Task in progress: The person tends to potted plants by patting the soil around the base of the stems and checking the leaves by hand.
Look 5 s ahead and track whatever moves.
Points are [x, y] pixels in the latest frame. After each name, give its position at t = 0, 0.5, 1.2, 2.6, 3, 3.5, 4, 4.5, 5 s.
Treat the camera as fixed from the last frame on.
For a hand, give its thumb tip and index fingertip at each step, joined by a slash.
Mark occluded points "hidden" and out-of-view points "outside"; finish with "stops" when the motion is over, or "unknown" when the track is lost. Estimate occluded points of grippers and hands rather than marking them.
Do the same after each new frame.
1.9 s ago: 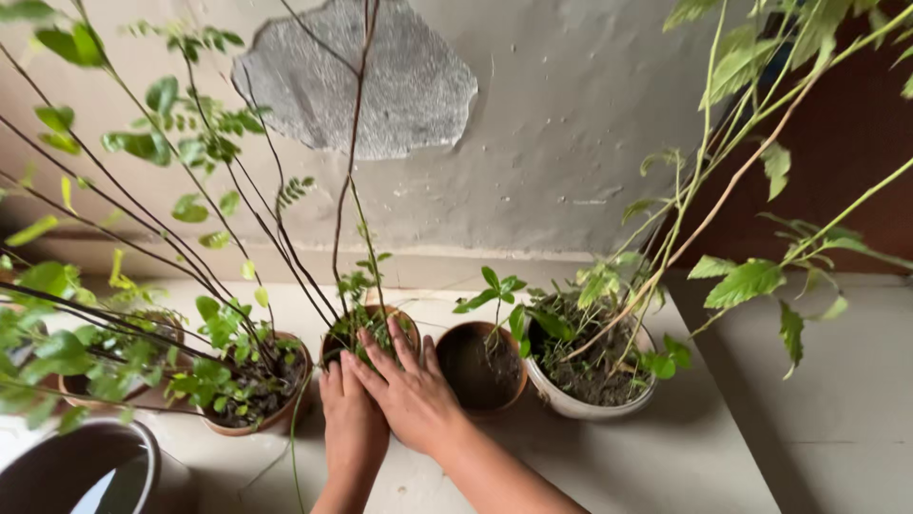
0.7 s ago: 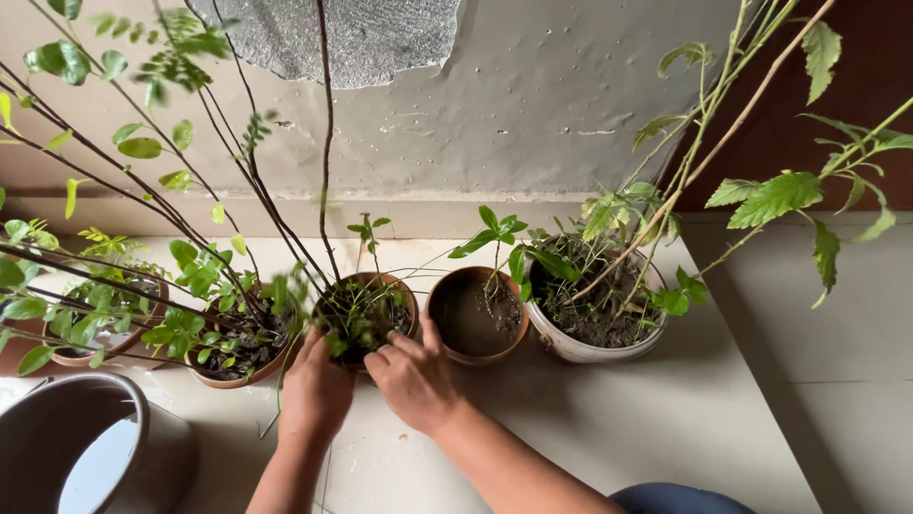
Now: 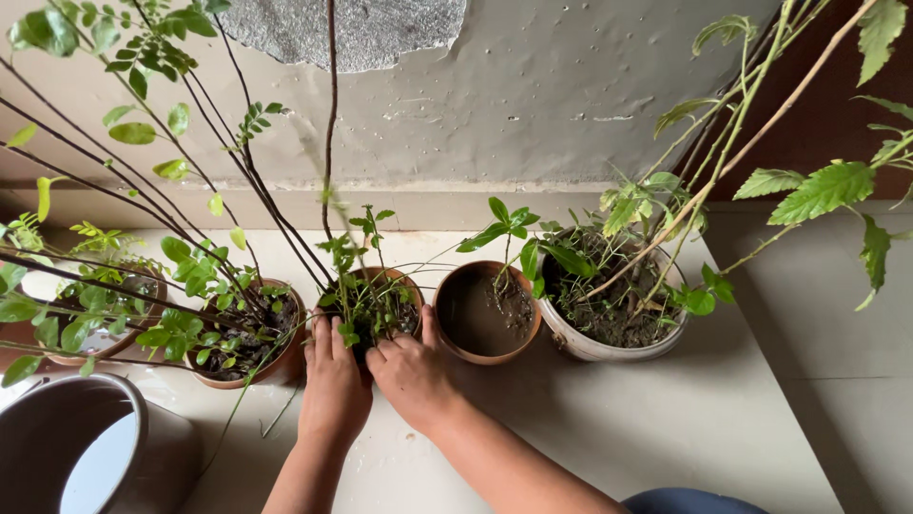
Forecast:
left hand: [361, 368]/[331, 319] [357, 366]/[358, 372] [349, 372]/[350, 372] [345, 367]/[341, 362] [352, 373]/[352, 372] [363, 372]/[369, 339] [356, 364]/[368, 339] [366, 365]/[367, 342] [360, 361]/[362, 353]
right hand: [382, 359]/[382, 362] [380, 364]/[384, 361] [383, 355]/[391, 356] [387, 350]/[384, 344] [391, 353]/[375, 340] [396, 347]/[398, 353] [390, 352]/[391, 348] [392, 355]/[391, 353] [379, 361]/[380, 352]

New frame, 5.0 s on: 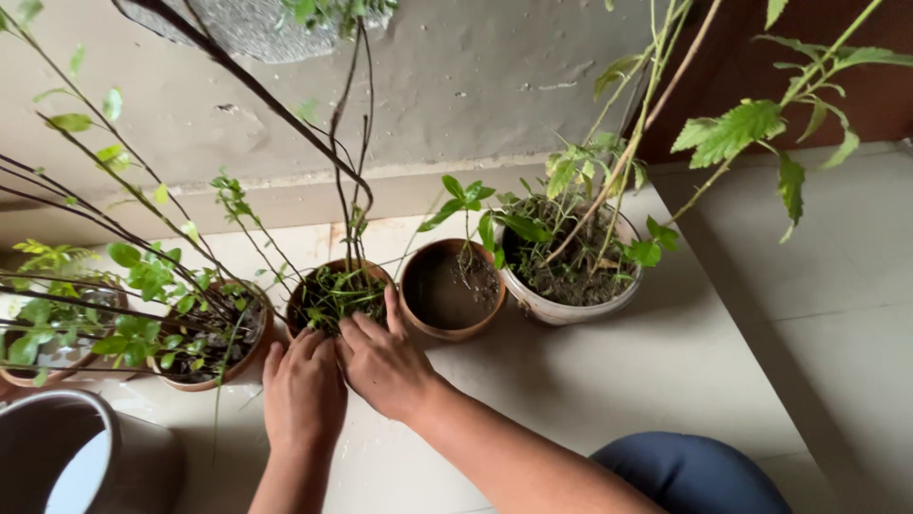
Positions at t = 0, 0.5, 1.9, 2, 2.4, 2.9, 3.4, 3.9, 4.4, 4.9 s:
left hand: [329, 352]/[331, 344] [320, 359]/[321, 344] [298, 336]/[289, 345] [290, 331]/[295, 344] [303, 334]/[303, 343] [317, 335]/[323, 357] [331, 337]/[321, 350] [342, 338]/[335, 353] [300, 357]/[309, 359] [308, 326]/[316, 336]
right hand: [349, 350]/[350, 342] [353, 346]/[350, 349] [324, 359]/[322, 351] [321, 363]/[310, 343] [339, 360]/[338, 365] [368, 357]/[360, 364] [357, 357]/[359, 369] [382, 338]/[374, 348] [378, 352]/[372, 353] [346, 369]/[328, 338]

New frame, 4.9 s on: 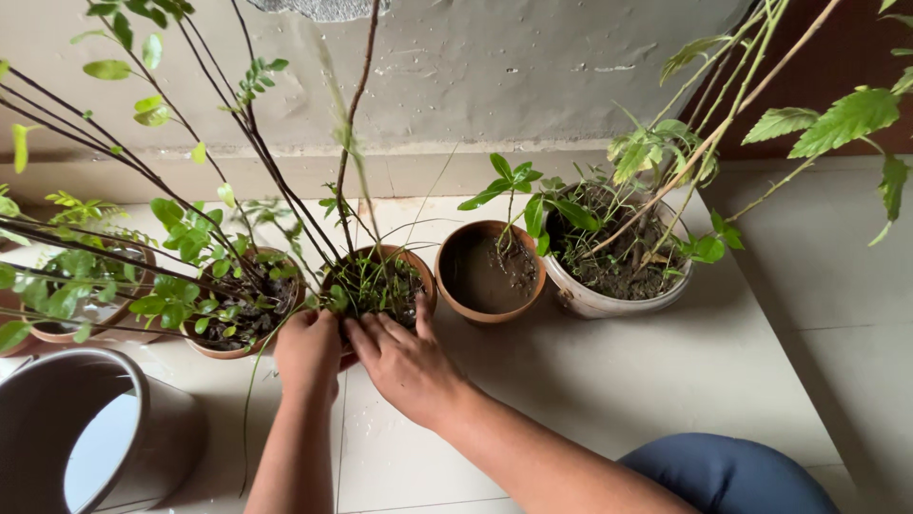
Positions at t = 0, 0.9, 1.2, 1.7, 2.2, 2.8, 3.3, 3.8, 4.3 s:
left hand: [332, 305]/[339, 315] [349, 317]/[360, 327] [343, 321]/[347, 315] [342, 331]/[338, 327] [354, 331]/[361, 350] [349, 324]/[329, 324] [353, 339]/[355, 345] [336, 323]/[346, 318] [343, 332]/[343, 344]
right hand: [372, 351]/[355, 318] [388, 334]/[382, 321] [395, 341]/[398, 347] [402, 332]/[404, 337] [379, 366]/[376, 355] [384, 359]/[379, 358] [394, 344]/[387, 349] [388, 349]/[388, 344] [405, 328]/[399, 334]

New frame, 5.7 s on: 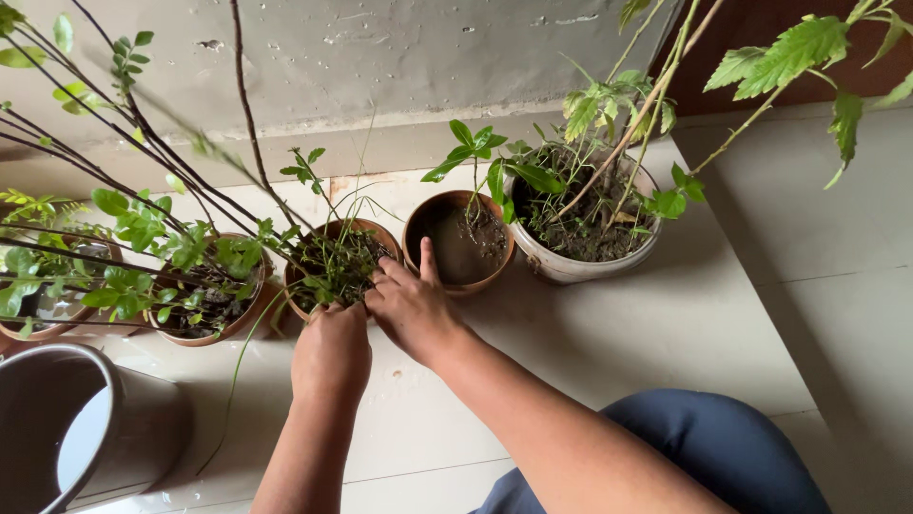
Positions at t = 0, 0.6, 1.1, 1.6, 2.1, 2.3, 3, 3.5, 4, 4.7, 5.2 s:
terracotta pot with tall dark stems and grassy weeds: [344, 270] [339, 275] [346, 273] [336, 276] [338, 269] [331, 270] [323, 275] stops
left hand: [350, 328]/[357, 324] [305, 335]/[321, 311] [309, 335]/[324, 300] [360, 333]/[348, 340] [347, 324]/[350, 329] [378, 300]/[373, 309] [444, 278]/[444, 248] [440, 276]/[444, 249] [422, 269]/[441, 234] [435, 258]/[433, 228] [429, 269]/[431, 255]
right hand: [384, 299]/[377, 298] [362, 312]/[347, 309] [359, 324]/[349, 315] [450, 291]/[435, 272] [457, 277]/[447, 277] [463, 291]/[440, 264] [470, 283]/[467, 272] [479, 282]/[475, 280] [470, 278]/[466, 261] [478, 285]/[474, 287] [470, 280]/[467, 287]

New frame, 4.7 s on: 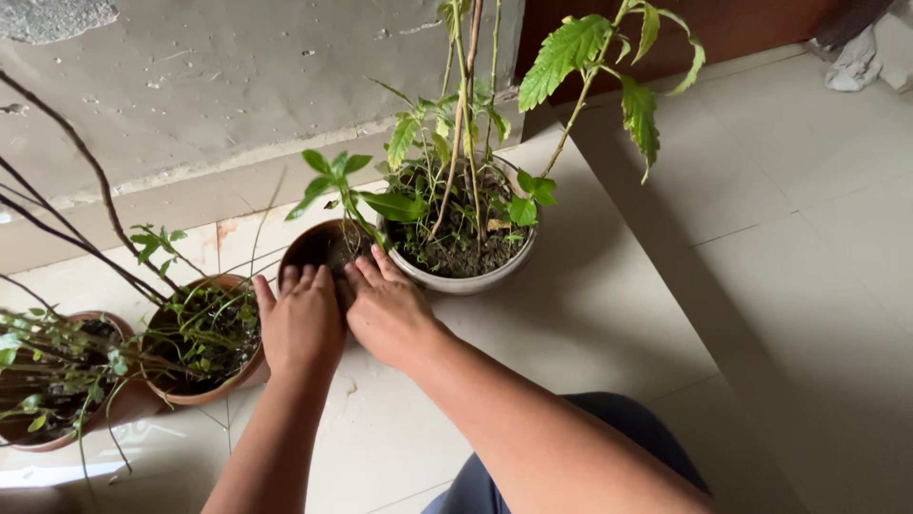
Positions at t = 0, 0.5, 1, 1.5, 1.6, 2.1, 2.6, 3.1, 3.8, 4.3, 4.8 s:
left hand: [326, 297]/[319, 265] [324, 309]/[326, 292] [327, 303]/[325, 293] [330, 320]/[329, 308] [329, 320]/[330, 310] [328, 337]/[310, 297] [332, 343]/[313, 304] [325, 342]/[297, 295] [320, 342]/[295, 295] [319, 347]/[294, 296] [316, 349]/[293, 294]
right hand: [375, 317]/[375, 319] [366, 314]/[369, 319] [367, 317]/[347, 289] [362, 317]/[365, 328] [360, 318]/[366, 328] [350, 321]/[341, 307] [351, 319]/[353, 313] [362, 304]/[343, 274] [364, 304]/[332, 271] stops

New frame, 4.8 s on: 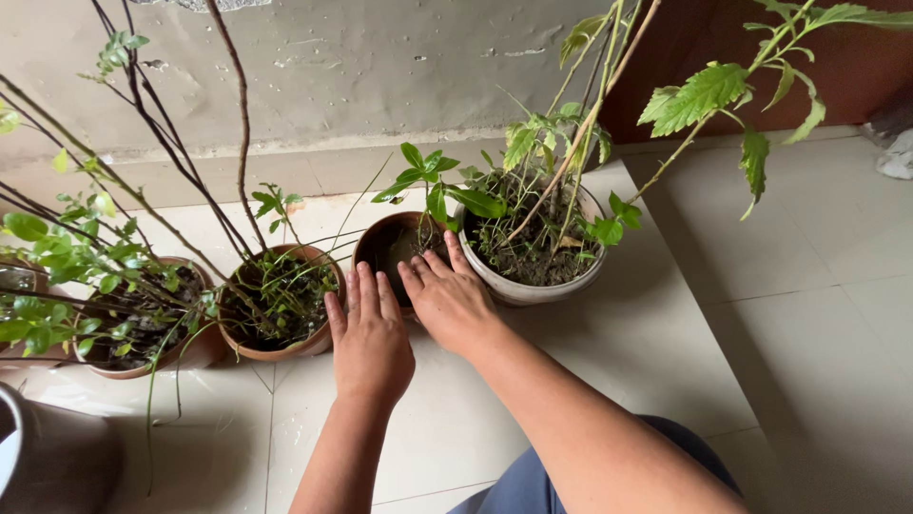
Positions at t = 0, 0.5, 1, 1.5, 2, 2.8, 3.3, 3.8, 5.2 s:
left hand: [386, 326]/[375, 272] [390, 325]/[378, 273] [384, 318]/[380, 268] [386, 284]/[384, 287] [383, 297]/[391, 296] [413, 317]/[406, 278] [408, 318]/[403, 290] [397, 315]/[376, 277] [421, 308]/[409, 276]
right hand: [429, 296]/[406, 261] [426, 291]/[410, 260] [439, 304]/[403, 261] [419, 270]/[409, 266] [426, 279]/[421, 279] [445, 315]/[425, 280] [434, 308]/[433, 310] [437, 321]/[422, 291] [484, 294]/[483, 263]

